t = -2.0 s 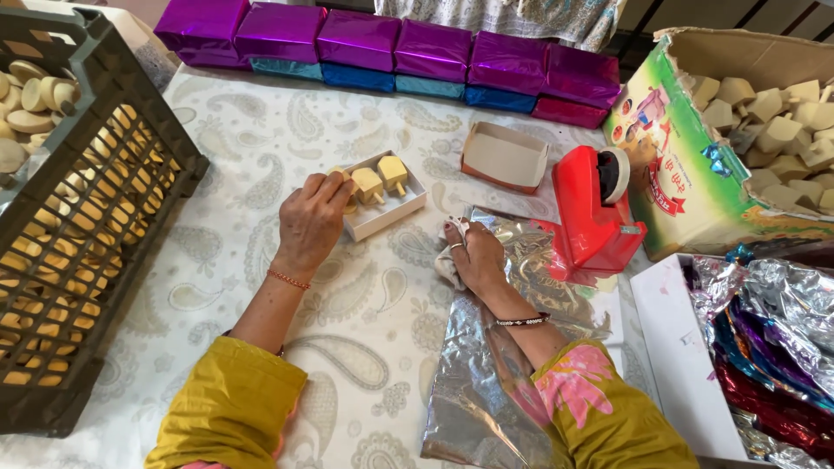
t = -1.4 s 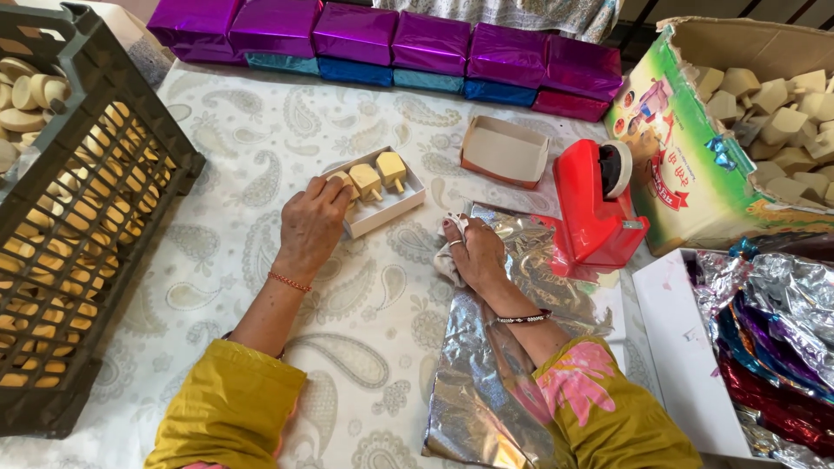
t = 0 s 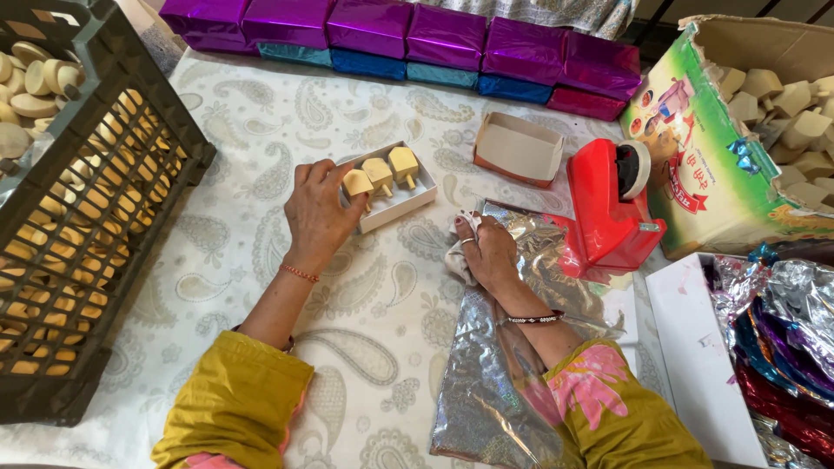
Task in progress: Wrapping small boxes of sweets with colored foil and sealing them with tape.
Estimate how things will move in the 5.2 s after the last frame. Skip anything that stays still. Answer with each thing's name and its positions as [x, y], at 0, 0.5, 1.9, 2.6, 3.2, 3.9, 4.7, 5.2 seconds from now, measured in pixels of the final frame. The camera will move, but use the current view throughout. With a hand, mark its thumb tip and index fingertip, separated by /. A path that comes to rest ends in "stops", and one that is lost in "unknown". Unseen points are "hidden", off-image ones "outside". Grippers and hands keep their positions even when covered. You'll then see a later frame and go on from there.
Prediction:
orange and red printed box lid: [517, 149] [517, 149] [517, 149] [517, 149] [513, 146] [478, 116] [399, 163] [389, 179]
small white box tray: [388, 186] [386, 186] [386, 191] [383, 192] [379, 195] [374, 195] [381, 221] hidden
white wiping cloth: [460, 248] [460, 245] [470, 243] [483, 231] [487, 173] [514, 191] [467, 210] [451, 219]
left hand: [362, 196]/[349, 171] [363, 199]/[341, 172] [353, 186]/[331, 162] [348, 189]/[330, 166] [343, 187]/[328, 167] [351, 188]/[323, 156] [350, 171]/[335, 145] [347, 181]/[329, 152]
right hand: [460, 221]/[467, 225] [461, 221]/[470, 228] [470, 217]/[473, 221] [467, 221]/[482, 216] [483, 180]/[486, 166] [499, 159]/[500, 164] [457, 181]/[460, 157] [436, 196]/[437, 181]

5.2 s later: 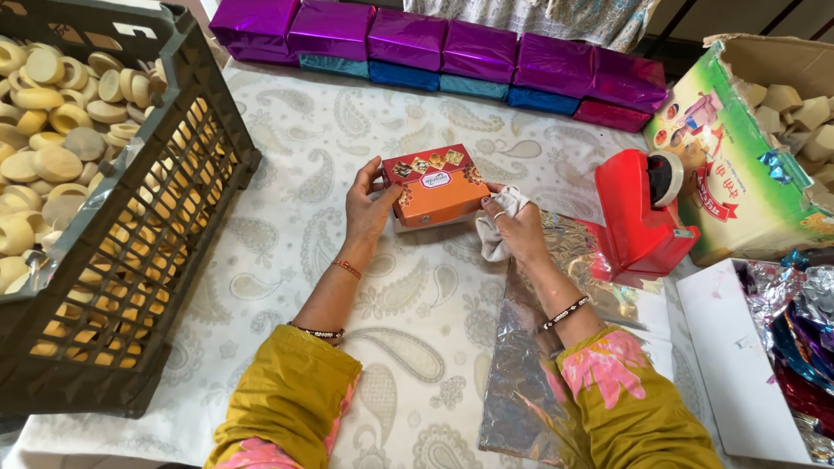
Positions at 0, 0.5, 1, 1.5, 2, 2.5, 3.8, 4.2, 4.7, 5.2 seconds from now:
orange and red printed box lid: [435, 185] [431, 186] [430, 190] [432, 194] [432, 199] [439, 205] [440, 216] [450, 206] stops
white wiping cloth: [499, 223] [492, 225] [488, 231] [490, 230] [486, 232] [494, 230] [462, 181] [427, 233] [516, 197] [418, 192]
left hand: [399, 186]/[380, 158] [396, 182]/[379, 157] [395, 184]/[379, 164] [395, 185]/[387, 170] [394, 191]/[384, 174] [401, 196]/[396, 180] [413, 203]/[416, 192] [413, 203]/[415, 192] [412, 201]/[416, 190] [413, 206]/[412, 202]
right hand: [485, 201]/[484, 186] [479, 206]/[478, 195] [477, 210]/[478, 208] [481, 209]/[480, 203] [479, 211]/[481, 207] [487, 205]/[491, 210] [447, 183]/[448, 159] [415, 244]/[418, 204] [510, 188]/[506, 188] [407, 205]/[410, 177]

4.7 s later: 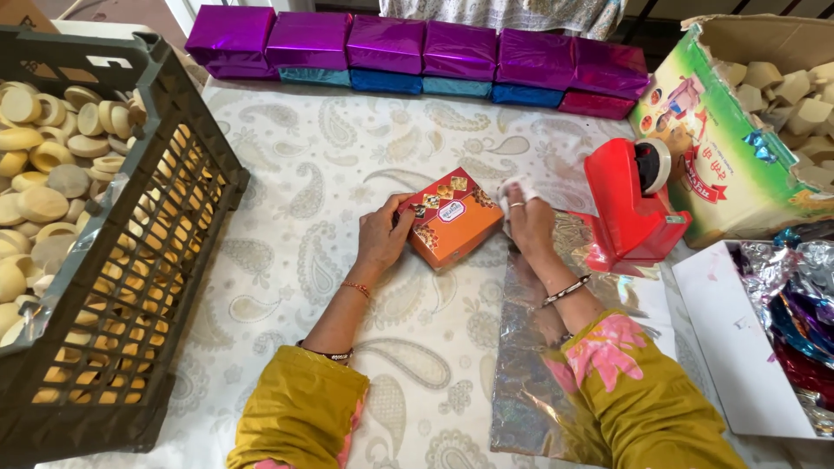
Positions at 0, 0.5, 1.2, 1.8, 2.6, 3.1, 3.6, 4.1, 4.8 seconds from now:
orange and red printed box lid: [451, 218] [456, 216] [449, 217] [448, 218] [463, 240] [433, 222] [464, 224] [460, 250] [473, 261]
white wiping cloth: [515, 197] [418, 202] [490, 186] [498, 203] [511, 201] [492, 233] [512, 221] [500, 223] [517, 213]
left hand: [412, 210]/[414, 198] [413, 214]/[411, 210] [412, 208]/[400, 186] [421, 212]/[398, 193] [441, 226]/[429, 209] [410, 211]/[396, 206] [431, 227]/[417, 223] [444, 232]/[437, 229] [458, 246]/[434, 217]
right hand: [508, 188]/[504, 188] [409, 216]/[408, 187] [487, 184]/[499, 203] [495, 202]/[499, 221] [514, 188]/[486, 179] [496, 203]/[471, 187] [507, 198]/[497, 183] [495, 204]/[479, 188] [519, 198]/[502, 181]

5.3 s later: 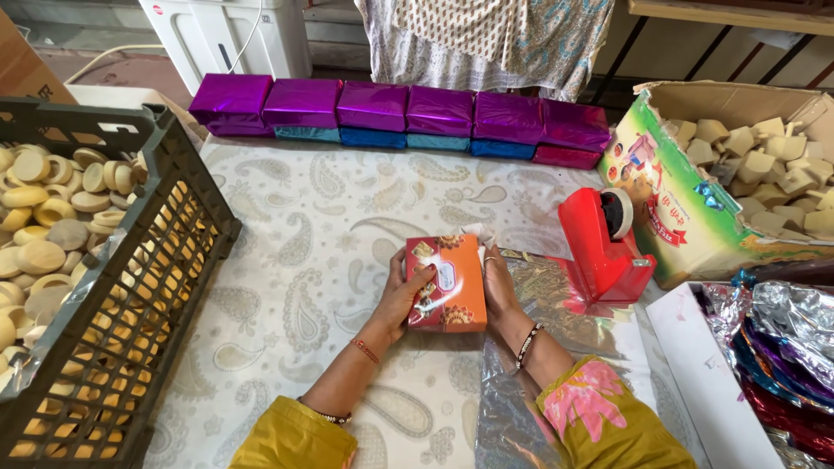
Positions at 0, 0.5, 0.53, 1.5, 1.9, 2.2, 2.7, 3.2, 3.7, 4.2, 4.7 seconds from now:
orange and red printed box lid: [444, 283] [441, 273] [439, 270] [407, 246] [400, 240] [412, 248] [440, 269] [426, 256] [418, 261] [418, 261] [422, 256]
white wiping cloth: [487, 250] [507, 242] [501, 241] [472, 233] [479, 232] [484, 231] [492, 230] [541, 234] [547, 256] stops
left hand: [431, 269]/[411, 247] [429, 265]/[408, 241] [426, 262]/[403, 239] [396, 245]/[358, 232] [384, 240]/[350, 233] [380, 239]/[359, 231] [410, 261]/[408, 247] [401, 251]/[391, 247] [392, 256]/[385, 255] [396, 262]/[366, 250] [430, 258]/[415, 229]
right hand: [480, 244]/[466, 233] [513, 237]/[495, 237] [505, 238]/[489, 240] [475, 236]/[487, 211] [439, 252]/[440, 230] [453, 250]/[445, 236] [472, 245]/[458, 240] [492, 221]/[490, 207] [473, 232]/[462, 227] [460, 245]/[460, 231] [411, 319]/[405, 285]

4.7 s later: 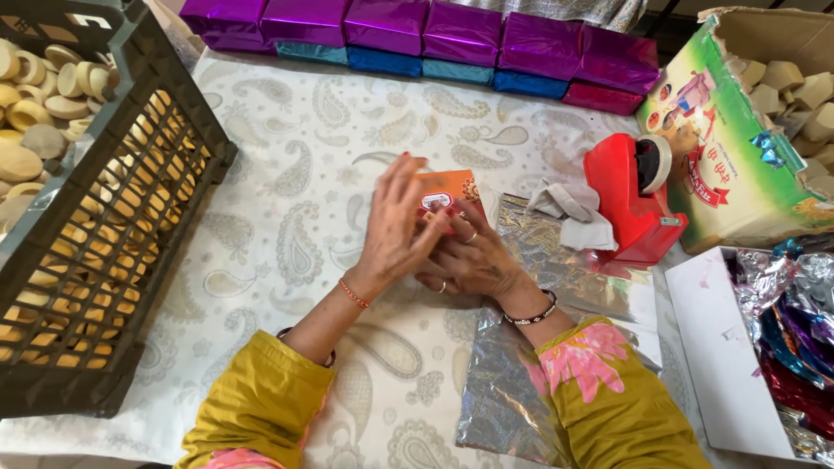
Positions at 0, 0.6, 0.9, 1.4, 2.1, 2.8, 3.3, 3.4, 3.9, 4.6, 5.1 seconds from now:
orange and red printed box lid: [437, 206] [434, 204] [429, 205] [432, 217] [397, 219] stops
white wiping cloth: [573, 214] [573, 214] [573, 214] [573, 214] [545, 196] [544, 153] stops
left hand: [446, 208]/[432, 175] [460, 243]/[453, 235] [428, 216]/[431, 197] [435, 235]/[434, 211] [434, 247]/[434, 224] [444, 256]/[444, 234] [451, 263]/[452, 246] [451, 262]/[452, 245] [473, 305]/[484, 286] [503, 341]/[504, 328] [505, 365]/[525, 342]
right hand: [420, 271]/[415, 235] [420, 281]/[411, 249] [437, 237]/[438, 215] [481, 201]/[481, 189] [558, 210]/[552, 182] [499, 280]/[506, 275] [468, 410]/[486, 394] [472, 403]/[484, 390] [514, 383]/[513, 381] [552, 379]/[561, 372] [550, 375]/[577, 375]

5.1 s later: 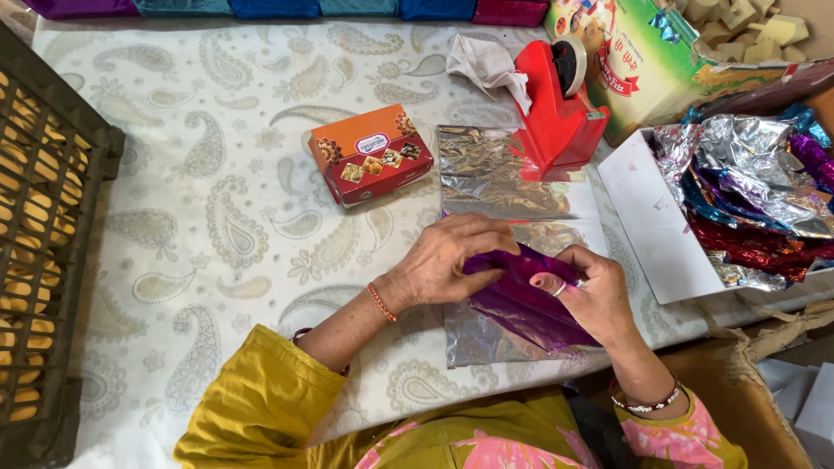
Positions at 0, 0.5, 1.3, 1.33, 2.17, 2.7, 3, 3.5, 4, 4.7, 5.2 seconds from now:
purple and silver foil sheet: [515, 241] [530, 253] [525, 229] [525, 228] [512, 251] [516, 254] [512, 255] [481, 233] [345, 193] [263, 187] [271, 212]
left hand: [496, 279]/[509, 253] [499, 311]/[509, 301] [490, 248]/[471, 221] [487, 249]/[469, 224] [471, 241]/[454, 249] [471, 234]/[456, 244] [464, 223]/[454, 233] [391, 163]/[392, 162] [246, 133]/[246, 135] [136, 164]/[82, 150] [268, 143]/[253, 124]
right hand: [532, 281]/[554, 274] [601, 247]/[592, 244] [455, 332]/[462, 318] [453, 333]/[459, 319] [555, 119]/[627, 88] [550, 141]/[616, 106] [547, 142]/[607, 107] [551, 143]/[608, 112] [546, 146]/[601, 115] [547, 147]/[610, 115] [547, 147]/[608, 114]

